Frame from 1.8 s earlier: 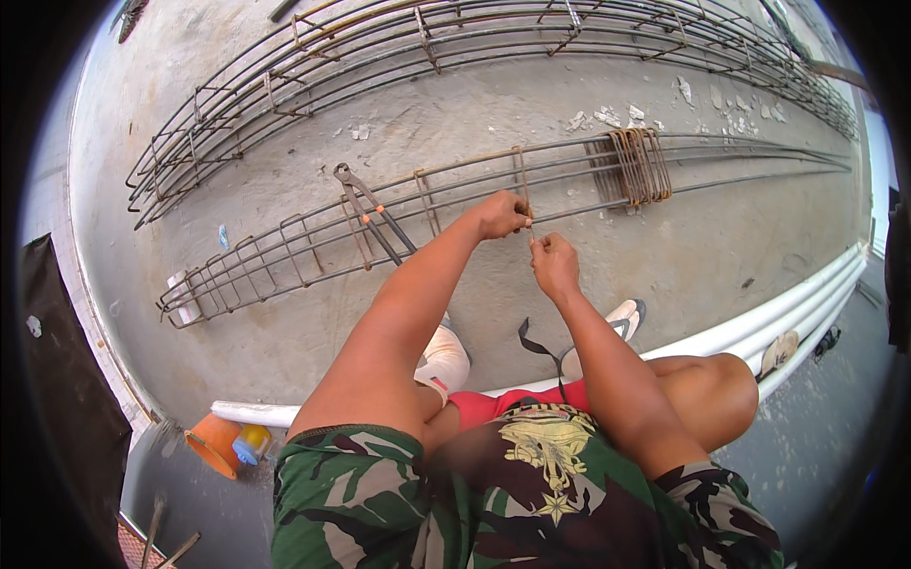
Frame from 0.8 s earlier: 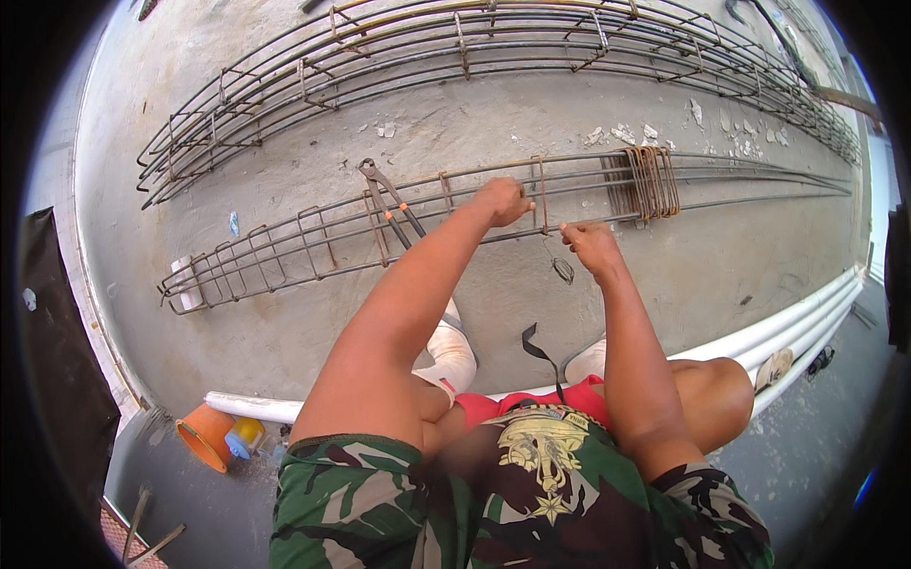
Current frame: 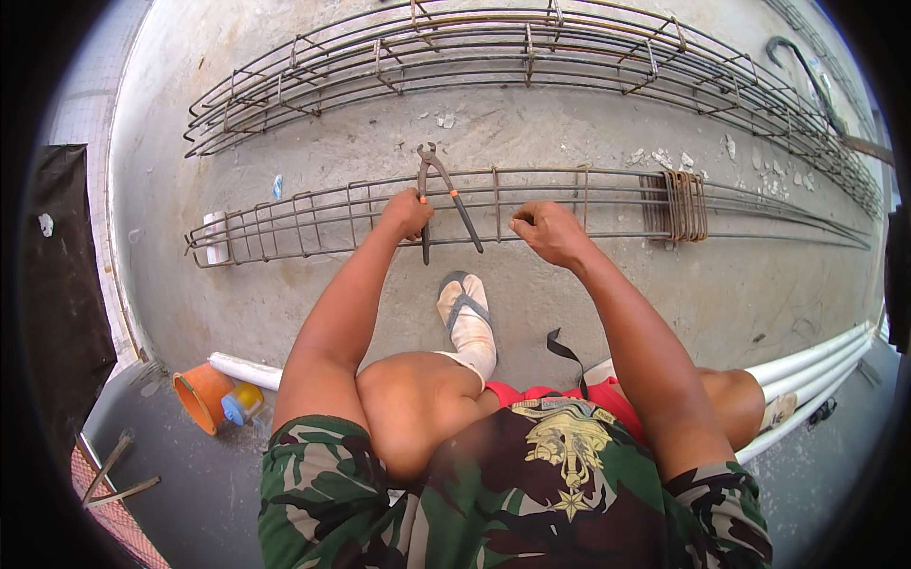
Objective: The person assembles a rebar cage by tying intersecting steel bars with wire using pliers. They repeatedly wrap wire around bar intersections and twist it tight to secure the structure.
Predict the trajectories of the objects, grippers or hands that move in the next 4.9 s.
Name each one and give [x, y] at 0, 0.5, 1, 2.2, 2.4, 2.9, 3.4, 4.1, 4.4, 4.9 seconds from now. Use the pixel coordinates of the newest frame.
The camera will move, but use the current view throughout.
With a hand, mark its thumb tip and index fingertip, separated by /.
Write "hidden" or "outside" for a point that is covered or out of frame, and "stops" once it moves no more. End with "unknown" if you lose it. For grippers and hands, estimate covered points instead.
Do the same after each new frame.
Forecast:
pliers with orange and black handles: [438, 193] [453, 177] [622, 290] [580, 289] [585, 293] [605, 285] [609, 283] [590, 295] [590, 292] [612, 292]
left hand: [425, 209]/[417, 207] [450, 189]/[448, 179] [575, 221]/[566, 216] [576, 231]/[567, 238] [577, 230]/[569, 239] [578, 231]/[570, 239] [578, 231]/[570, 239] [578, 230]/[571, 239] [566, 260]/[584, 237] [601, 290]/[605, 285]
right hand: [513, 226]/[517, 220] [460, 223]/[479, 176] [611, 315]/[611, 310] [577, 320]/[576, 319] [586, 323]/[586, 312] [616, 323]/[624, 280] [620, 317]/[628, 274] [583, 313]/[584, 321] [590, 306]/[582, 317] [622, 319]/[636, 304]

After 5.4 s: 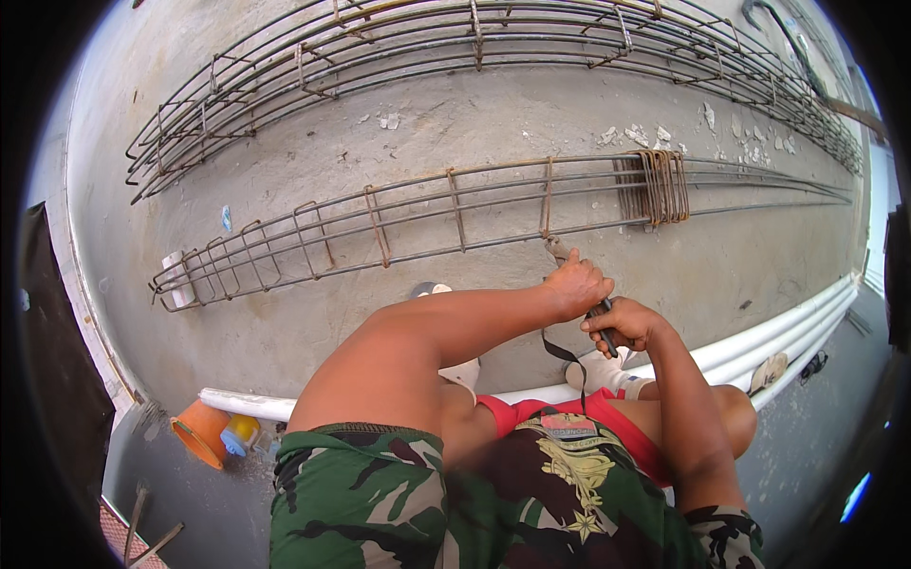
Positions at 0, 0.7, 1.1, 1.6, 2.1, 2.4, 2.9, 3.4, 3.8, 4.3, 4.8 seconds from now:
pliers with orange and black handles: [587, 292] [583, 288] [593, 282] [591, 284] [588, 284] [590, 287] [576, 315] [576, 290] stops
small coil of tie wire: [569, 286] [569, 286] [569, 286] [569, 286] [569, 286] [569, 286] [578, 298] [530, 192] [595, 216] [661, 197] [649, 200]
left hand: [593, 299]/[596, 290] [598, 303]/[604, 295] [594, 298]/[606, 293] [593, 305]/[605, 296] [592, 313]/[610, 301] [597, 305]/[604, 296] [561, 302]/[575, 279] [528, 197]/[519, 192] [564, 218]/[565, 217] [637, 189]/[631, 192] [622, 177]/[617, 186]
right hand: [586, 328]/[594, 331] [593, 326]/[592, 328] [618, 327]/[625, 311] [615, 335]/[626, 316] [610, 327]/[612, 325] [605, 332]/[603, 346] [613, 349]/[604, 335] [598, 326]/[590, 288] [671, 231]/[682, 198] [645, 205]/[675, 172] [640, 199]/[671, 165]

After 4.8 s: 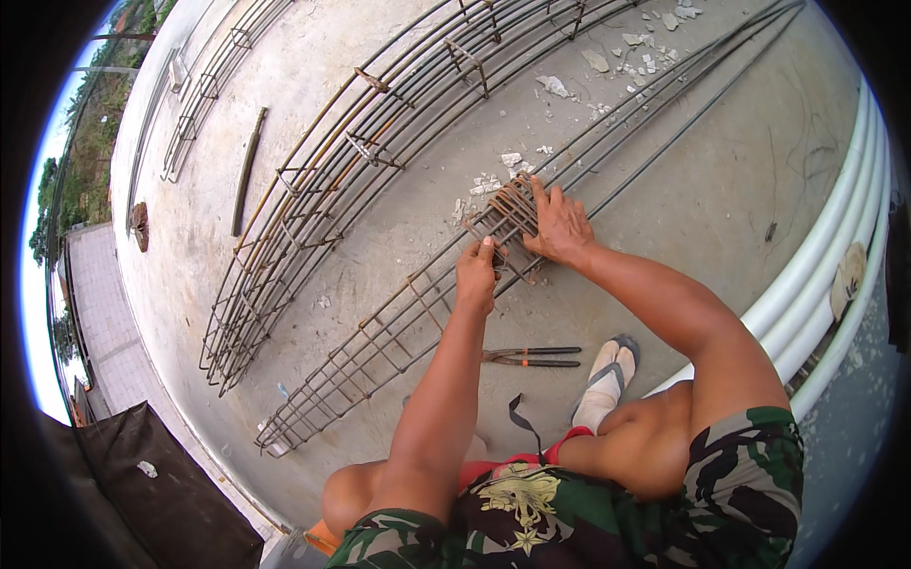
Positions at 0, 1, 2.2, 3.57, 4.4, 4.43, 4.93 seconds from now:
small coil of tie wire: [495, 256] [493, 261] [487, 269] [500, 265] [476, 261] [473, 261] [471, 234]
bunch of rusty rebar stirrups: [518, 211] [552, 187] [700, 75] stops
single rusty rebar stirrup: [487, 245] [501, 252] [510, 244] stops
left hand: [489, 236]/[497, 243] [485, 238]/[494, 242] [481, 244]/[489, 250] [495, 243]/[506, 246] [491, 245]/[494, 253] [487, 246]/[490, 254] [444, 217]/[459, 204]
right hand: [530, 236]/[539, 176] [542, 227]/[531, 193] [659, 104]/[657, 85] [523, 273]/[532, 272] [593, 196]/[596, 179] [573, 222]/[574, 200] [502, 256]/[508, 255]

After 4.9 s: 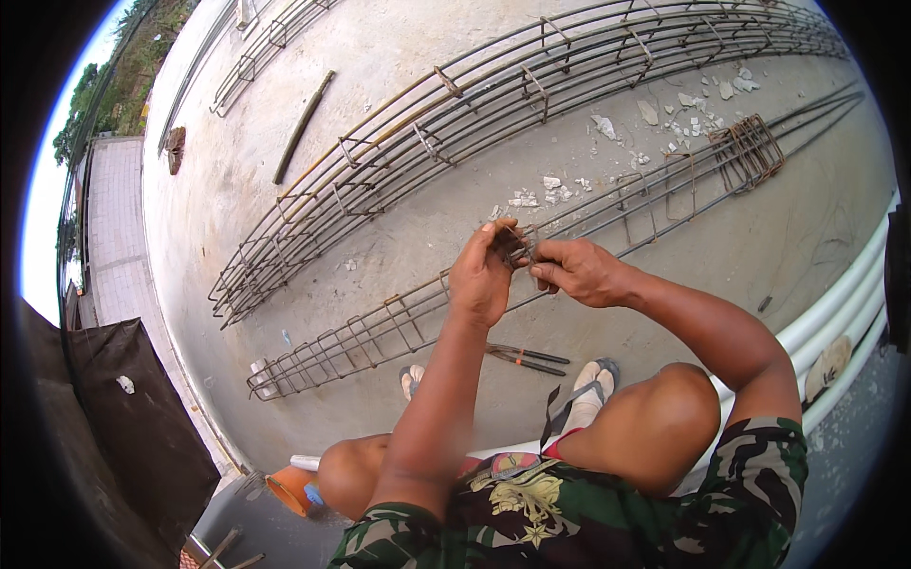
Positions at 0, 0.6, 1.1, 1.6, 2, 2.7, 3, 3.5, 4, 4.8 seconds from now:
small coil of tie wire: [510, 248] [349, 277] [332, 283] [364, 364] [437, 321] [393, 252] [425, 245] [585, 323] [551, 293] [540, 300]
left hand: [494, 230]/[507, 221] [330, 284]/[339, 257] [295, 261]/[314, 244] [374, 333]/[378, 339] [423, 289]/[436, 292] [405, 236]/[397, 247] [415, 247]/[404, 239] [341, 303]/[339, 290] [418, 269]/[416, 258] [447, 278]/[448, 271]
right hand: [533, 274]/[536, 274] [404, 299]/[404, 288] [408, 257]/[409, 250] [457, 271]/[454, 254] [446, 210]/[428, 212] [459, 264]/[446, 250] [491, 255]/[490, 242] [557, 279]/[564, 273] [543, 292]/[547, 289] [535, 298]/[539, 295]

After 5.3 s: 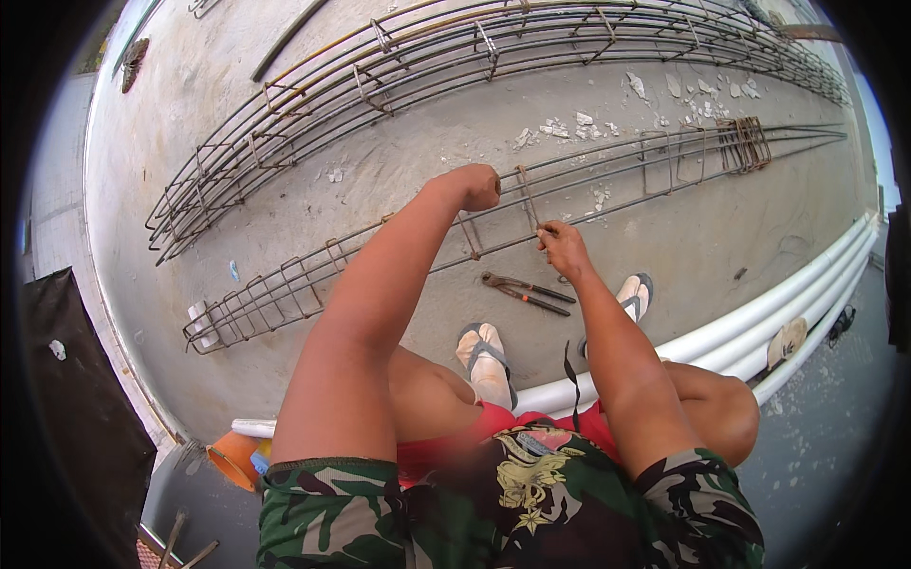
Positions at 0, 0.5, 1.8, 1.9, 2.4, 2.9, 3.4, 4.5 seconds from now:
small coil of tie wire: [561, 273] [562, 277] [552, 286] [551, 286] [554, 281] [539, 237] stops
left hand: [494, 199]/[495, 194] [550, 231]/[543, 226] [543, 231]/[531, 217] [543, 232]/[530, 212] [543, 231]/[537, 219] [540, 231]/[537, 230] [542, 233]/[541, 231] [537, 227]/[530, 212]

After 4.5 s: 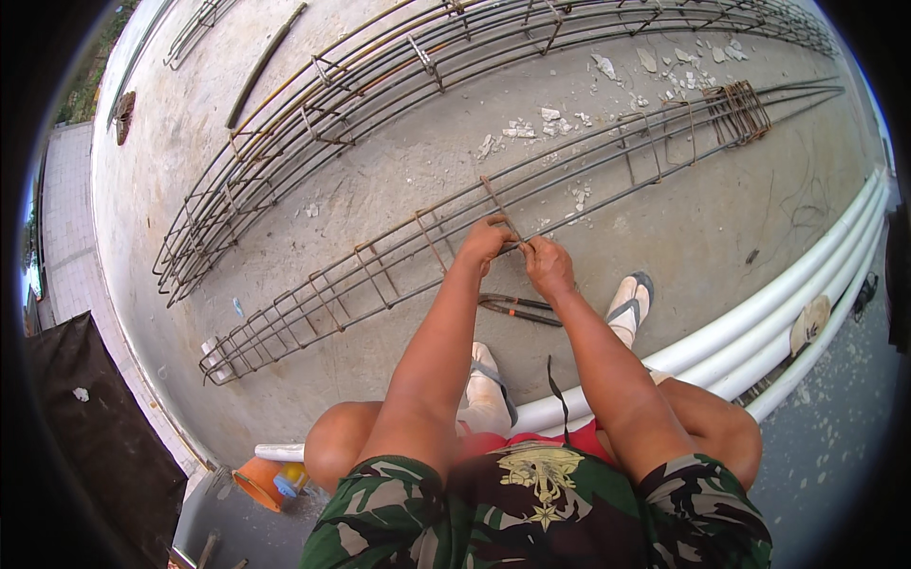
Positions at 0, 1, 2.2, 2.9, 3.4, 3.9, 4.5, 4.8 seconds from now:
pliers with orange and black handles: [514, 307] [514, 307] [514, 307] [514, 307] [519, 302] [614, 313] [565, 274] [564, 274]
small coil of tie wire: [520, 245] [520, 245] [536, 248] [563, 274] [560, 276] [575, 275] [579, 280] [580, 281]
left hand: [516, 237]/[510, 221] [517, 229]/[517, 228] [525, 241]/[524, 239] [531, 240]/[530, 239] [517, 231]/[509, 235] [556, 254]/[561, 255] stops
right hand: [525, 245]/[531, 250] [527, 246]/[531, 251] [537, 249]/[543, 249] [540, 244]/[546, 253] [533, 314]/[540, 299] [626, 327]/[633, 316] [591, 289]/[600, 248] [590, 285]/[596, 243]

